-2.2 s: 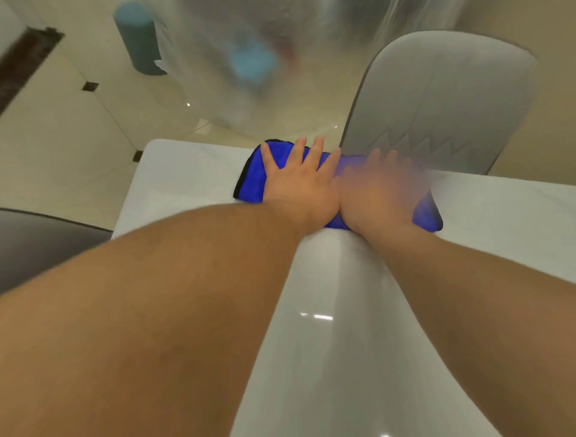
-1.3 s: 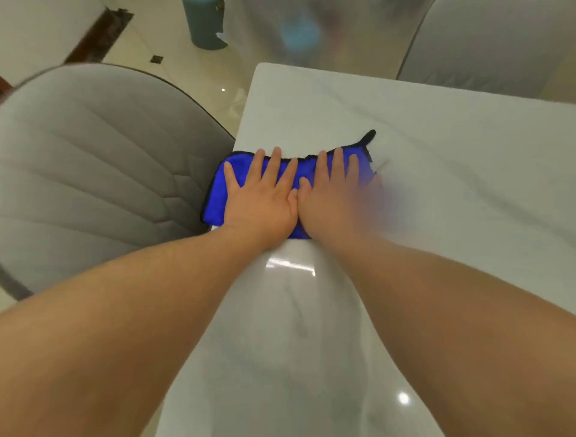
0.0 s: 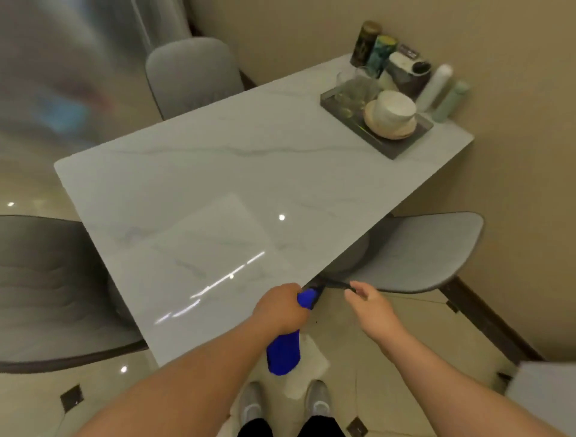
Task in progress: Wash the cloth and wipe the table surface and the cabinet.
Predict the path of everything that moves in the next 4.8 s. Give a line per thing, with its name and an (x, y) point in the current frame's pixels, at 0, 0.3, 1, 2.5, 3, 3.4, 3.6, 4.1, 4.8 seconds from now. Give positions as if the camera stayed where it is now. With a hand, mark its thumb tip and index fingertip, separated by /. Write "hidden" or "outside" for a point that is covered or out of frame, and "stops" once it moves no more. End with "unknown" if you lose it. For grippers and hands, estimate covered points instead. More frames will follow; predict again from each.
blue cloth with black trim: (288, 338) (385, 321) (575, 257) (490, 212) (506, 255) (469, 261) (410, 317) (550, 374) hidden
left hand: (301, 309)/(299, 307) (419, 285)/(400, 285) (438, 248)/(434, 252) (432, 244)/(436, 246) (449, 242)/(451, 243) (452, 273)/(447, 262) (454, 279)/(453, 264) (532, 314)/(501, 323) unknown
right hand: (346, 291)/(350, 279) (394, 309)/(387, 286) (558, 266)/(559, 249) (508, 222)/(491, 210) (530, 263)/(531, 246) (456, 280)/(456, 263) (422, 319)/(415, 305) outside/(551, 345) unknown

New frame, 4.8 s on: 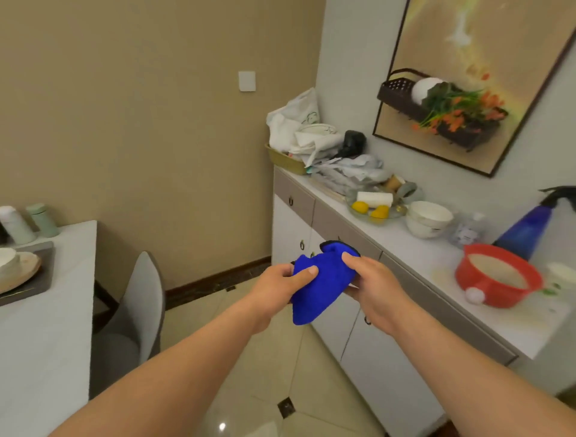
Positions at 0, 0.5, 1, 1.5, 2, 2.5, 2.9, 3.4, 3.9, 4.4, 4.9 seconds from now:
blue cloth with black trim: (320, 281) (478, 351) (563, 423) outside outside outside outside (543, 312) (512, 301) (520, 292) (457, 269)
red plastic pot with handle: (497, 275) (497, 275) (497, 275) (497, 275) (497, 275) (497, 275) (498, 275) (491, 268) (468, 246) (469, 234) (453, 225)
left hand: (316, 269)/(313, 279) (474, 339)/(467, 336) (543, 362)/(523, 357) outside/(572, 339) outside outside (512, 294)/(484, 271) (486, 294)/(487, 292) (469, 270)/(465, 272) (468, 256)/(464, 258) (452, 246)/(448, 249)
right hand: (344, 257)/(330, 259) (497, 344)/(466, 325) outside outside outside outside outside (540, 342)/(536, 330) (486, 302)/(491, 288) (493, 286)/(499, 275) (436, 271)/(433, 254)

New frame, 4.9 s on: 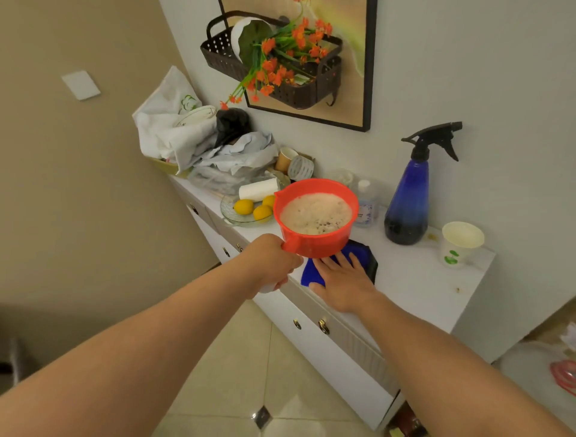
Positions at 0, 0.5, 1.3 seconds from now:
blue cloth with black trim: (340, 267) (388, 300) (406, 307)
red plastic pot with handle: (316, 217) (338, 240) (341, 250)
left hand: (296, 261)/(294, 265) (319, 285)/(315, 289) (326, 292)/(322, 297)
right hand: (312, 280)/(315, 254) (357, 315)/(359, 286) (357, 313)/(380, 285)

